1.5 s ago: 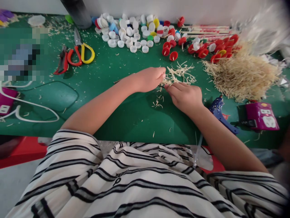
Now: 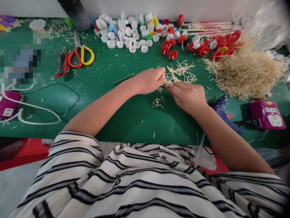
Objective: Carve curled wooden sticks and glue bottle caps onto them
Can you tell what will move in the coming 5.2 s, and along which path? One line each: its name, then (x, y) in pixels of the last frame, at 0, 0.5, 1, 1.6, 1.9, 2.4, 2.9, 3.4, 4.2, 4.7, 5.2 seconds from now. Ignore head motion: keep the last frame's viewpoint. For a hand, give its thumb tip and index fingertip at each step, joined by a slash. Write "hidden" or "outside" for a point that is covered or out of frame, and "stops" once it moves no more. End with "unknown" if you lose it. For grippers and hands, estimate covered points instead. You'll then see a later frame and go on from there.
slim black craft knife: (165, 87) (166, 90) (165, 90) (166, 90) (166, 92) (174, 88) (173, 88) (165, 92) (165, 91) stops
left hand: (163, 76)/(161, 83) (163, 77)/(160, 83) (165, 78)/(163, 84) (164, 76)/(160, 82) (164, 76)/(159, 82) (165, 76)/(159, 82) (166, 78)/(157, 81) (165, 77)/(155, 81) (164, 76)/(154, 81) (165, 76)/(156, 82) (164, 79)/(156, 84)
right hand: (170, 88)/(169, 91) (170, 91)/(168, 93) (169, 91)/(167, 93) (171, 93)/(167, 94) (171, 94)/(168, 95) (177, 90)/(170, 88) (173, 89)/(168, 89) (169, 92)/(167, 94) (169, 93)/(167, 95) (171, 90)/(167, 91) (171, 92)/(167, 93)

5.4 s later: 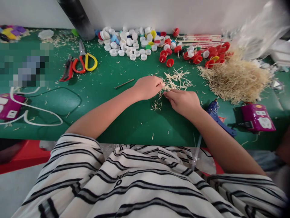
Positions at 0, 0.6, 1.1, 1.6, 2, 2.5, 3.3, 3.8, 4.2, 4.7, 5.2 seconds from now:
thin wooden stick with curled shavings: (160, 93) (161, 91) (161, 89) (159, 89) (159, 87) (162, 88) (159, 92) stops
slim black craft knife: (164, 94) (172, 98) (172, 98) (172, 100) (172, 95) (171, 95) (167, 94) (163, 90) (163, 89) (165, 93) (164, 91)
left hand: (162, 85)/(155, 89) (163, 84)/(156, 89) (161, 85)/(155, 89) (159, 85)/(154, 91) (156, 86)/(154, 89) (158, 86)/(162, 88) (157, 85)/(156, 89) (160, 86)/(158, 89) stops
right hand: (169, 96)/(166, 97) (173, 97)/(168, 96) (168, 98)/(171, 99) (164, 100)/(176, 103) (170, 97)/(169, 94) (169, 97)/(165, 93) (167, 95)/(163, 92) (168, 92)/(164, 93) (168, 93)/(164, 93) (168, 95)/(164, 95) (168, 93)/(163, 93)

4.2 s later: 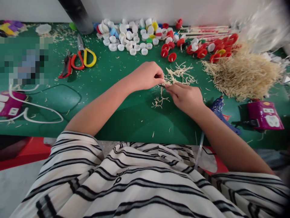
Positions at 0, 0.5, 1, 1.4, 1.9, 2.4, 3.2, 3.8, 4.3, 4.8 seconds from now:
thin wooden stick with curled shavings: (162, 89) (161, 88) (161, 88) (162, 88) (162, 88) (162, 88) (161, 88) (160, 87) (164, 89) (156, 87)
slim black craft knife: (164, 86) (167, 90) (166, 88) (165, 88) (165, 88) (164, 87) (163, 86) (165, 93) (165, 87) (163, 86)
left hand: (162, 81)/(160, 85) (161, 81)/(159, 85) (161, 81)/(160, 85) (162, 81)/(160, 85) (161, 81)/(160, 85) (162, 81)/(159, 85) (159, 81)/(158, 84) (157, 81)/(155, 84) (160, 84)/(160, 87) (155, 82)/(154, 85)

